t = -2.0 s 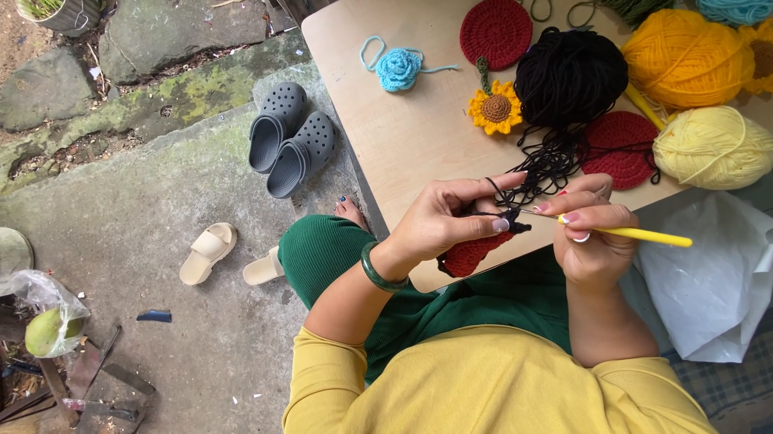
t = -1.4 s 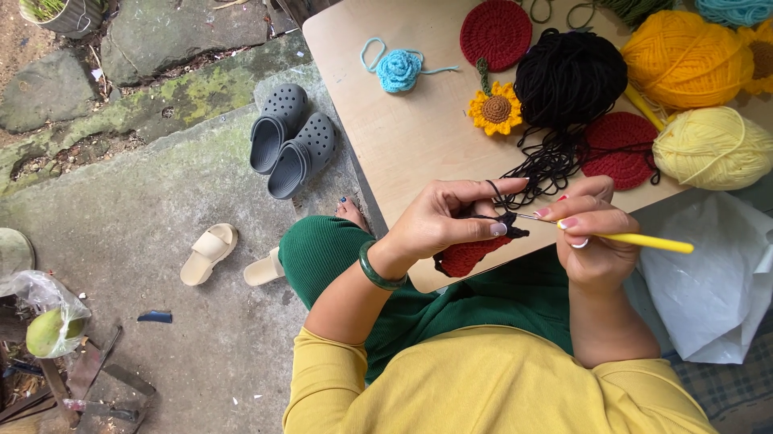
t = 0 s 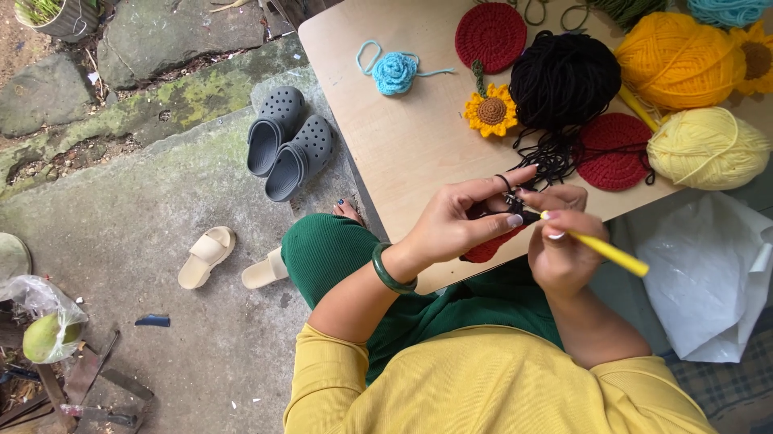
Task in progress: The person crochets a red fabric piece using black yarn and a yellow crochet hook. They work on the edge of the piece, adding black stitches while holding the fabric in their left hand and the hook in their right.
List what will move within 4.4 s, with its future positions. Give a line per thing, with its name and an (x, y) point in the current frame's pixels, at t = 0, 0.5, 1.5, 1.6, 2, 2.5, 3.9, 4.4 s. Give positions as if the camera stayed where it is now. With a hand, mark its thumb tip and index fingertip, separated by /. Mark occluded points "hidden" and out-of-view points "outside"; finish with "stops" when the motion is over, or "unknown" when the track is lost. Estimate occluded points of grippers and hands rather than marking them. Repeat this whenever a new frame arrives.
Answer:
yellow crochet hook: (586, 239) (595, 245) (626, 215) (618, 213) (602, 211) (599, 229) (623, 252) (630, 200)
red crochet piece with black edging: (490, 239) (510, 244) (494, 246) (495, 245) (511, 210) (505, 202) (496, 242) (508, 215)
left hand: (514, 223)/(531, 172) (517, 216)/(528, 168) (513, 218)/(529, 168) (514, 217)/(529, 166) (518, 224)/(526, 162) (515, 212)/(520, 194) (510, 216)/(532, 170) (521, 227)/(537, 181)
right hand: (543, 225)/(552, 218) (564, 235)/(566, 236) (598, 227)/(592, 220) (596, 228)/(586, 219) (572, 215)/(573, 204) (559, 205)/(566, 204) (573, 229)/(581, 232) (602, 207)/(591, 209)

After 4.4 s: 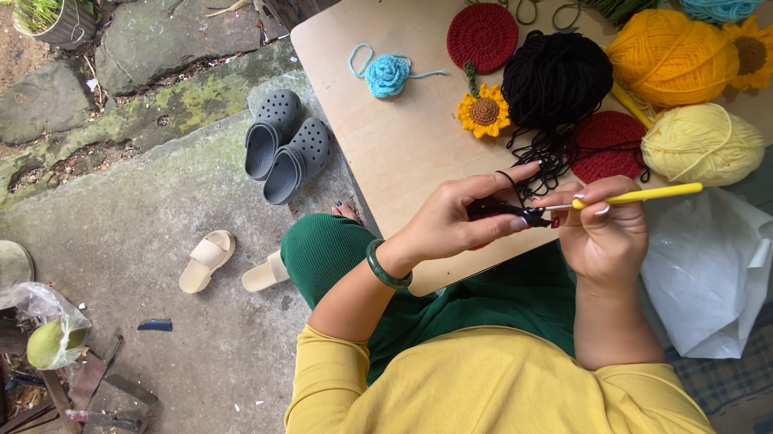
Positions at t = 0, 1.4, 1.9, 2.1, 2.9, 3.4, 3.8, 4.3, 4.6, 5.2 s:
yellow crochet hook: (621, 198) (612, 227) (617, 221) (611, 205) (607, 213) (608, 215) (611, 242) (618, 222) (599, 224) (597, 233)
red crochet piece with black edging: (501, 215) (475, 250) (473, 254) (479, 251) (492, 243) (496, 249) (487, 259) (490, 249) (500, 242) (498, 245)
left hand: (515, 226)/(529, 180) (502, 228)/(526, 181) (498, 233)/(527, 188) (507, 231)/(531, 187) (514, 217)/(529, 176) (513, 231)/(534, 179) (504, 243)/(527, 220) (505, 244)/(535, 211) (508, 228)/(531, 195) (507, 226)/(518, 161)
right hand: (594, 205)/(583, 207) (574, 231)/(578, 221) (584, 229)/(582, 222) (595, 217)/(584, 211) (584, 219)/(576, 208) (586, 227)/(580, 220) (578, 254)/(576, 247) (596, 238)/(583, 231) (569, 231)/(568, 214) (561, 227)/(567, 222)

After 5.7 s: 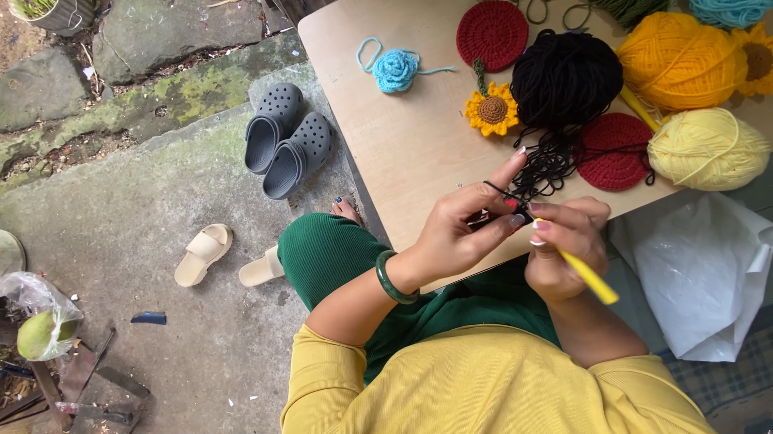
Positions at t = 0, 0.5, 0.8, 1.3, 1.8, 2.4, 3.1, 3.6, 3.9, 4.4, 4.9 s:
yellow crochet hook: (570, 257) (605, 241) (614, 235) (573, 219) (592, 213) (607, 207) (571, 245) (621, 252) (622, 206) (591, 229) (597, 255)
red crochet piece with black edging: (498, 217) (493, 253) (481, 257) (488, 235) (488, 221) (479, 248) (487, 233) (491, 250) (499, 226) (496, 223) (493, 268)
left hand: (512, 226)/(509, 216) (507, 233)/(516, 151) (499, 238)/(518, 159) (502, 222)/(507, 207) (499, 218)/(502, 205) (504, 225)/(517, 158) (512, 224)/(508, 157) (502, 227)/(523, 164) (501, 225)/(514, 198) (509, 228)/(497, 222) (519, 246)/(538, 186)
right hand: (530, 228)/(539, 227) (572, 243)/(583, 233) (582, 241)/(583, 233) (546, 224)/(544, 214) (562, 218)/(562, 205) (584, 219)/(575, 214) (538, 216)/(542, 219) (574, 235)/(583, 236) (595, 215)/(581, 208) (555, 229)/(557, 219) (542, 260)/(566, 251)

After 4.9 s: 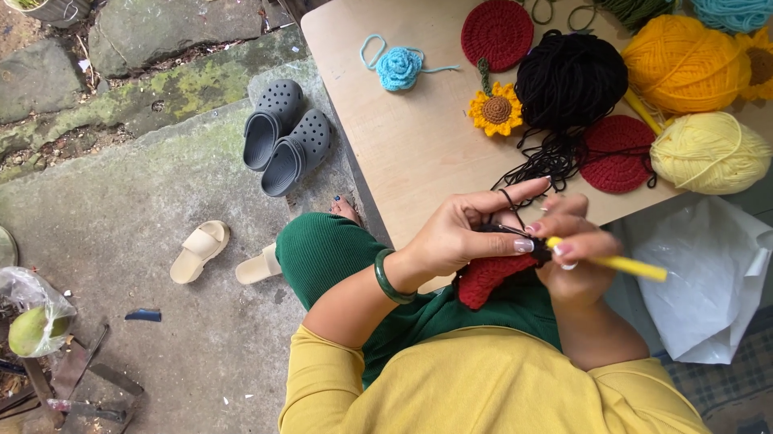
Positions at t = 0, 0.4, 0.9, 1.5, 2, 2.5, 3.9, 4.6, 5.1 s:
yellow crochet hook: (594, 257) (551, 275) (602, 229) (604, 229) (604, 237) (606, 232) (586, 252) (602, 216) (584, 228)
red crochet piece with black edging: (492, 269) (502, 267) (478, 256) (467, 255) (464, 256) (469, 250) (487, 263) (469, 268) (491, 216)
left hand: (517, 247)/(537, 188) (525, 243)/(532, 197) (505, 231)/(513, 215) (496, 232)/(497, 226) (494, 236)/(489, 235) (497, 233)/(499, 227) (509, 240)/(526, 180) (492, 245)/(518, 229) (501, 225)/(513, 189)
right hand: (539, 261)/(564, 252) (521, 253)/(530, 265) (569, 239)/(570, 229) (561, 226)/(567, 232) (566, 233)/(568, 235) (573, 233)/(573, 228) (553, 249)/(565, 248) (585, 232)/(575, 226) (546, 218)/(553, 214)

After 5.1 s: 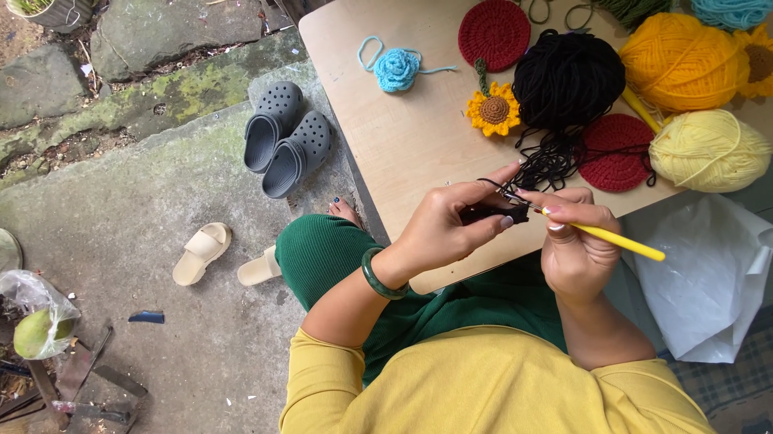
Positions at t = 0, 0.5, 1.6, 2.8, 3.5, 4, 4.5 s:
yellow crochet hook: (587, 228) (607, 209) (565, 251) (591, 176) (575, 254) (598, 252) (598, 237)
red crochet piece with black edging: (493, 216) (482, 249) (497, 235) (486, 228) (498, 224) (503, 265) (504, 264)
left hand: (503, 225)/(514, 189) (502, 229)/(524, 197) (511, 224)/(522, 164) (512, 229)/(532, 165) (519, 221)/(524, 205) (531, 248)/(552, 175) (529, 232)/(551, 169)
right hand: (548, 218)/(555, 214) (582, 220)/(576, 217) (543, 215)/(546, 221) (586, 182)/(573, 176) (552, 229)/(561, 232) (571, 250)/(582, 248) (575, 241)/(587, 236)

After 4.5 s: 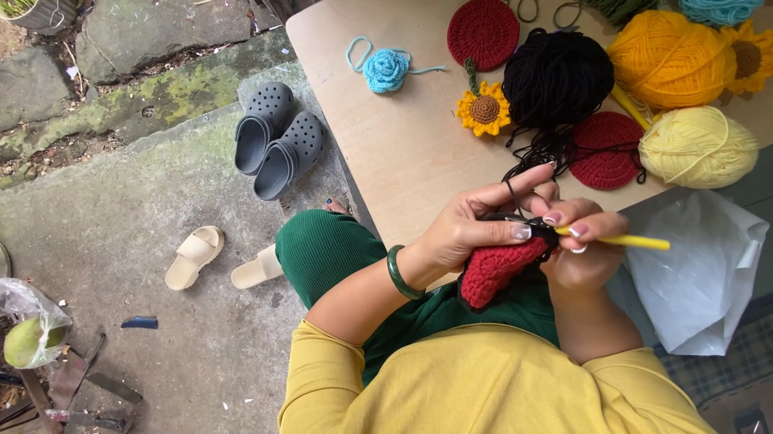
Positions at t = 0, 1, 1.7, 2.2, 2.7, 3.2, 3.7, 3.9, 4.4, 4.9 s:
yellow crochet hook: (592, 235) (608, 210) (615, 204) (600, 209) (568, 264) (613, 233) (614, 205) (583, 217) (600, 190) (600, 214)
red crochet piece with black edging: (499, 263) (476, 241) (474, 245) (479, 244) (496, 264) (482, 246) (482, 248) (490, 248) (477, 254) (477, 247)
left hand: (524, 231)/(545, 168) (501, 216)/(516, 148) (499, 226)/(526, 162) (512, 222)/(523, 153) (522, 230)/(540, 170) (512, 223)/(524, 165) (514, 227)/(529, 168) (515, 224)/(527, 161) (504, 233)/(540, 182) (505, 229)/(536, 180)
right hand: (569, 239)/(581, 234) (582, 217)/(581, 212) (592, 215)/(587, 211) (581, 215)/(574, 207) (535, 243)/(549, 252) (575, 232)/(585, 227) (598, 218)/(591, 211) (557, 219)/(557, 212) (583, 200)/(573, 196) (554, 217)/(560, 212)

